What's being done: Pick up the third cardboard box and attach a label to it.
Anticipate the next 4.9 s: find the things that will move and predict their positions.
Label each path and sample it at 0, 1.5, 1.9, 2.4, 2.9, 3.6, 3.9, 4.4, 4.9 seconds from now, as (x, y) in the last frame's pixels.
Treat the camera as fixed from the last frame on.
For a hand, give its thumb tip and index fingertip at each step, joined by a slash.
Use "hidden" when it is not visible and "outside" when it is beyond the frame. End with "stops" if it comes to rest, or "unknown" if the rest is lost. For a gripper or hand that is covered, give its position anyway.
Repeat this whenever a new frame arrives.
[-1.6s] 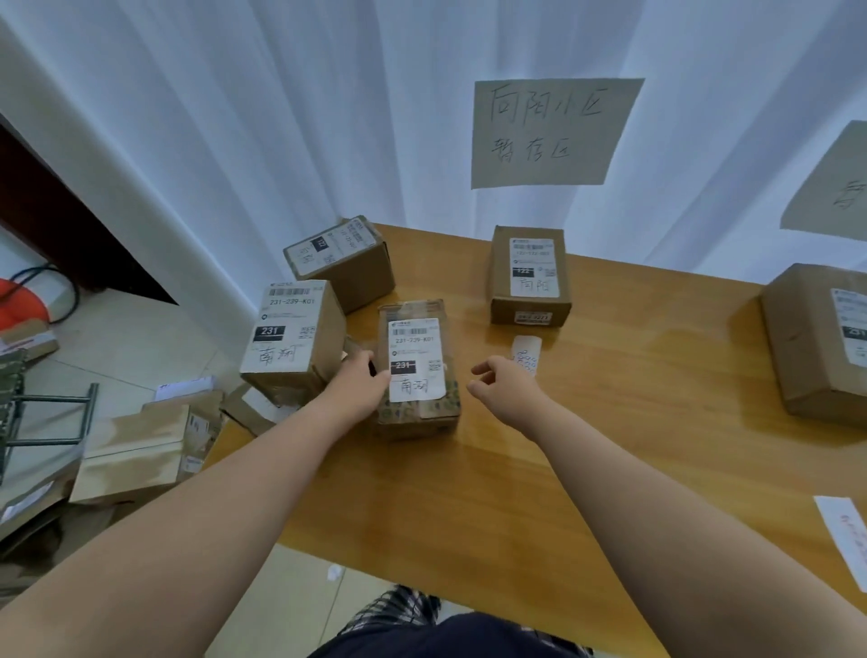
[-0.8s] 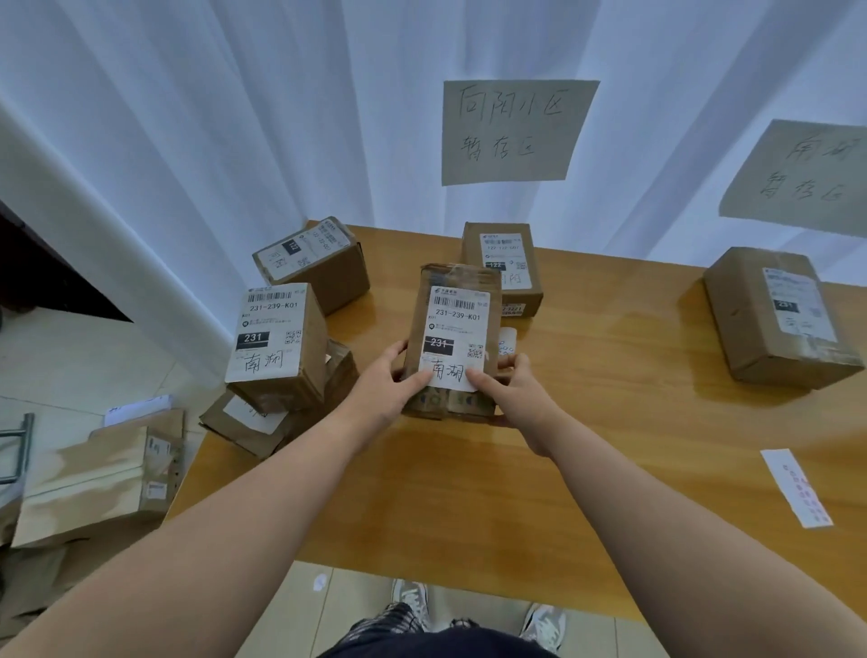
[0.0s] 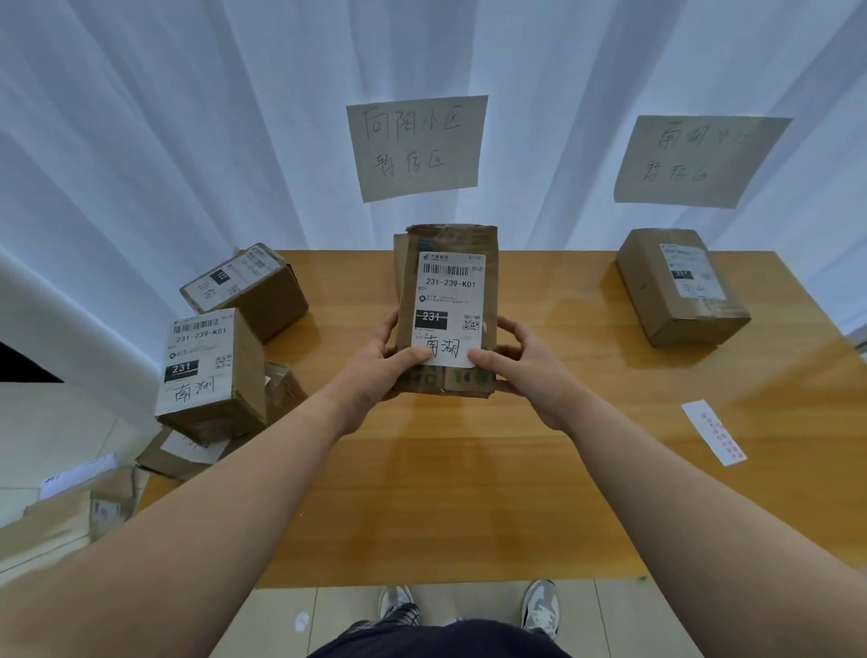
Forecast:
cardboard box with green-printed tape: (448, 311) (612, 378) (611, 376) (610, 376) (610, 376) (608, 388) stops
white sheet of red stickers: (713, 431) (726, 429) (701, 434) (687, 437) (690, 440) (775, 365) (752, 353) (710, 327) (692, 331)
left hand: (430, 348)/(409, 308) (612, 390)/(579, 357) (621, 396)/(588, 365) (622, 394)/(590, 367) (620, 398)/(587, 369) (732, 336)/(715, 347) (692, 331)/(693, 336) (684, 354)/(681, 353) (676, 351)/(654, 342)
right hand: (467, 355)/(486, 320) (703, 407)/(704, 400) (700, 446)/(708, 429) (669, 444)/(694, 427) (680, 446)/(689, 431) (720, 370)/(701, 367) (714, 353)/(704, 363) (695, 349)/(684, 351) (689, 348)/(681, 353)

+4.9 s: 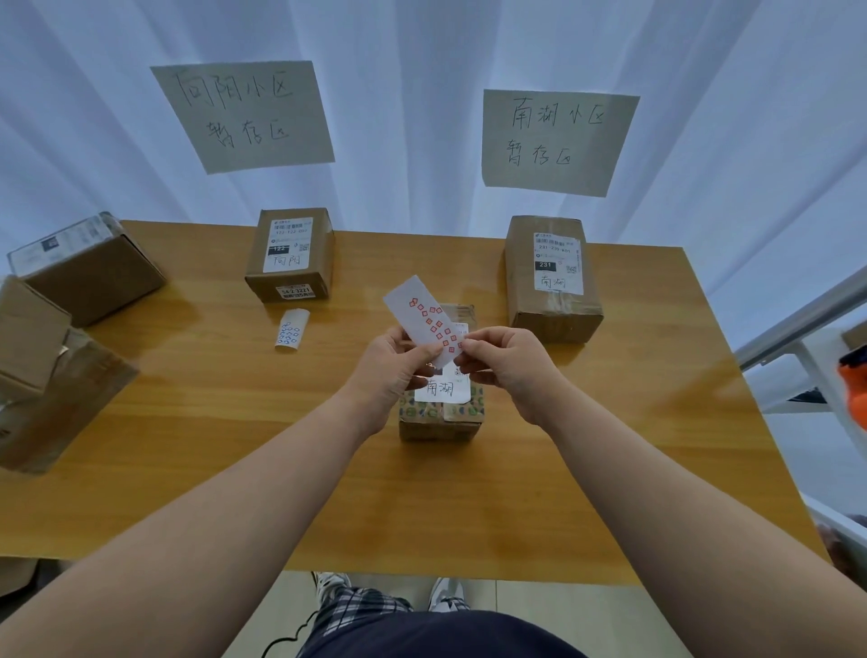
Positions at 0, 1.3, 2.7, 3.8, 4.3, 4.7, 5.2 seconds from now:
white sheet of red stickers: (425, 322) (420, 389) (397, 405) (408, 389) (387, 402) (366, 458) (367, 458)
tiny red round sticker: hidden (438, 349) (460, 361) (446, 367) (445, 361) (448, 368) (454, 354)
left hand: (443, 344)/(433, 334) (438, 351)/(441, 355) (405, 374)/(406, 381) (411, 361)/(414, 366) (391, 367)/(391, 371) (379, 392)/(371, 390) (431, 384)/(410, 362)
right hand: (463, 342)/(456, 346) (444, 346)/(439, 336) (464, 359)/(463, 365) (453, 383)/(458, 383) (448, 376)/(444, 355) (449, 381)/(449, 371) (447, 362)/(466, 368)

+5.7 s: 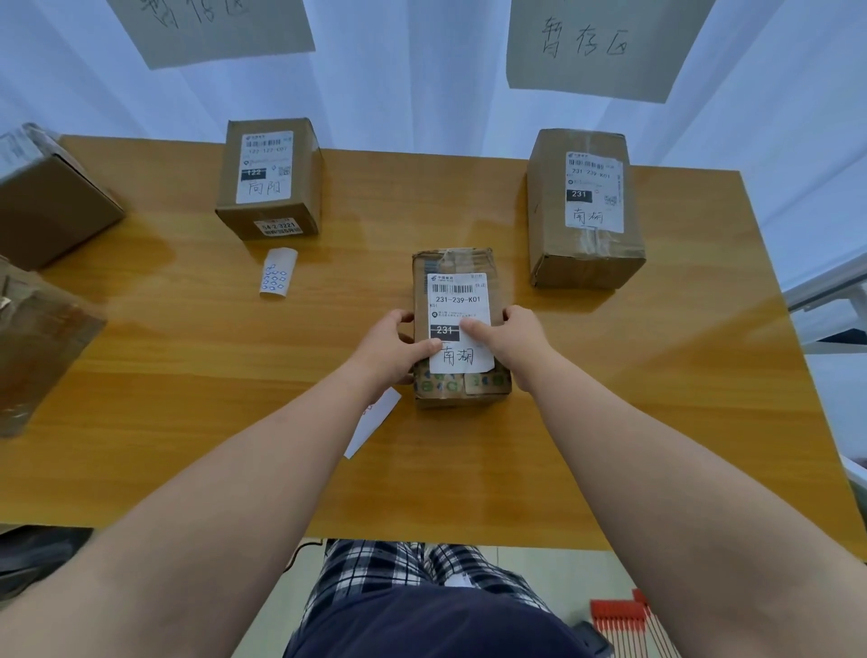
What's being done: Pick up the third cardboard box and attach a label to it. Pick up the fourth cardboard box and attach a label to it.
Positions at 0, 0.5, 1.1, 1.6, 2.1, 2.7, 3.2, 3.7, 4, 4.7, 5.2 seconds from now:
cardboard box with green-printed tape: (459, 327) (468, 281) (486, 220) (534, 205) stops
white sheet of red stickers: (374, 421) (374, 421) (374, 421) (374, 421) (374, 421) (367, 417) (426, 389) (532, 377) stops
tiny red round sticker: (477, 292) (485, 276) (501, 205) (550, 186) hidden hidden hidden hidden hidden hidden hidden
left hand: (440, 341)/(416, 312) (460, 315)/(426, 278) (486, 238)/(448, 218) (535, 219)/(498, 200) (453, 242)/(429, 228) (361, 453)/(338, 418) (422, 416)/(404, 384) (455, 356)/(441, 332) (402, 321)/(389, 301) outside outside
right hand: (457, 319)/(482, 320) (471, 330)/(484, 296) (558, 237)/(588, 209) (592, 242)/(626, 212) (560, 244)/(553, 239) (390, 403)/(408, 399) (448, 382)/(455, 358) (564, 366)/(572, 330) (516, 320)/(516, 288) (6, 246)/(11, 251) outside

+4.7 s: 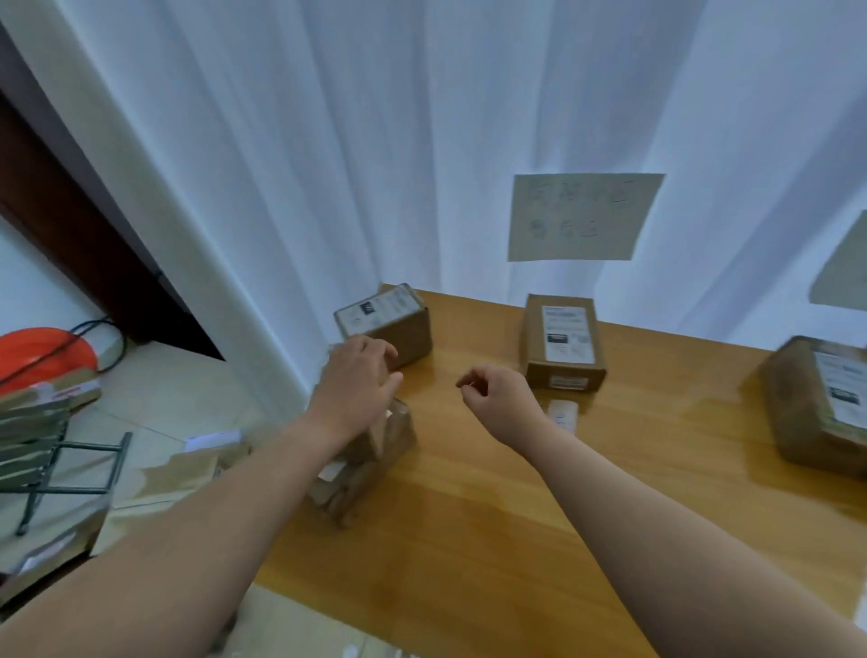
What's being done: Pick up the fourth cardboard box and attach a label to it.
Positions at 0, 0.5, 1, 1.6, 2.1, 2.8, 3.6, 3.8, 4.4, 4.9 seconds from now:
white sheet of red stickers: (862, 604) (862, 604) (862, 604) (862, 604) (862, 604) (862, 604) outside outside outside outside
small cardboard box with white label covering its top: (360, 421) (353, 399) (404, 347) (493, 348) (647, 431) (841, 513) outside outside outside outside
left hand: (400, 370)/(393, 350) (326, 374)/(343, 397) (387, 340)/(384, 323) (471, 347)/(467, 322) (625, 410)/(610, 404) (800, 518)/(759, 487) (800, 500)/(751, 485) (806, 502)/(759, 486) outside outside
right hand: (465, 386)/(458, 387) (364, 371)/(382, 391) (420, 350)/(434, 337) (518, 357)/(521, 338) (662, 428)/(645, 428) (839, 511)/(816, 499) outside outside outside outside

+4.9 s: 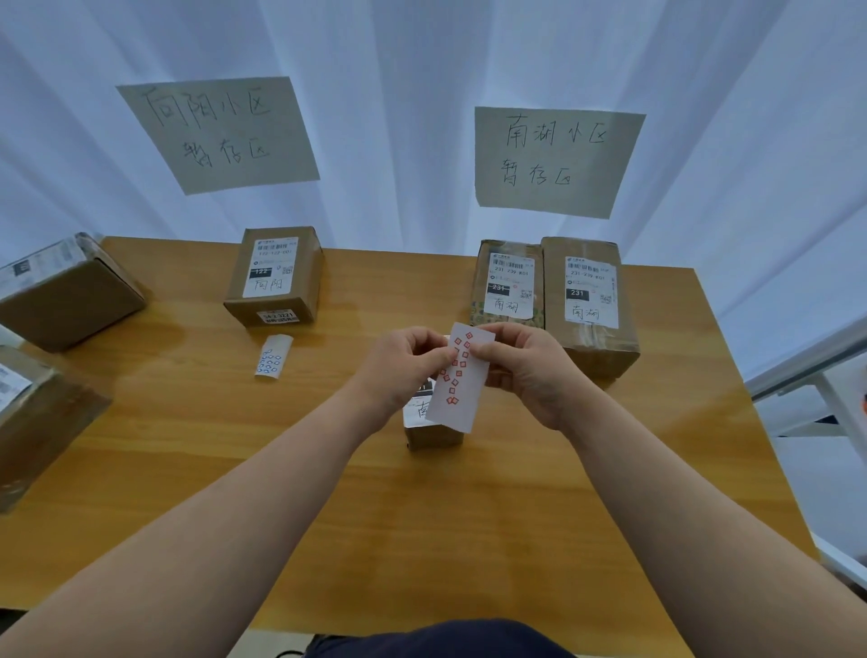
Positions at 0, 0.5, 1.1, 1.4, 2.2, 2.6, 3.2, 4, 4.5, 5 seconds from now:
white sheet of red stickers: (461, 377) (446, 381) (429, 374) (428, 374) (509, 451) (502, 460) stops
small cardboard box with white label covering its top: (429, 414) (429, 414) (429, 414) (429, 414) (429, 414) (429, 414) (429, 367) (428, 377) stops
left hand: (455, 348)/(455, 355) (442, 344)/(440, 339) (429, 338)/(426, 337) (427, 338)/(425, 340) (423, 375)/(419, 380) (437, 371)/(428, 380) (416, 399)/(420, 399) (428, 375)/(422, 370) (436, 379)/(424, 390) (435, 373)/(433, 375)
right hand: (468, 350)/(466, 339) (453, 350)/(446, 351) (441, 342)/(432, 345) (439, 343)/(430, 347) (516, 427)/(517, 431) (466, 375)/(470, 367) (445, 383)/(455, 381) stops

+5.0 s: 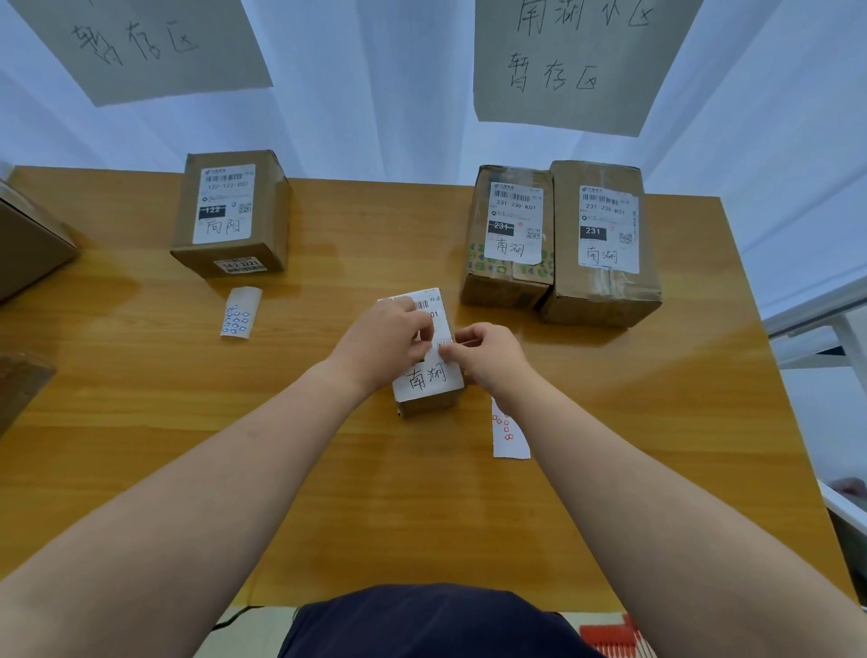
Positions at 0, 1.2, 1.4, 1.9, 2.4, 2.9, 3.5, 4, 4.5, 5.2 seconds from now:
left hand: (430, 333)/(427, 334) (411, 339)/(408, 331) (419, 335)/(420, 324) (422, 335)/(425, 334) (426, 334)/(424, 335) (428, 329)/(427, 334) (414, 326)/(413, 322) (400, 337)/(396, 328) (403, 347)/(392, 312) (401, 348)/(391, 313)
right hand: (437, 344)/(446, 339) (429, 337)/(444, 328) (422, 334)/(444, 321) (423, 331)/(448, 318) (425, 328)/(444, 312) (431, 325)/(450, 306) (424, 334)/(422, 340) (421, 338)/(426, 343) (415, 334)/(419, 333) (420, 330)/(440, 324)

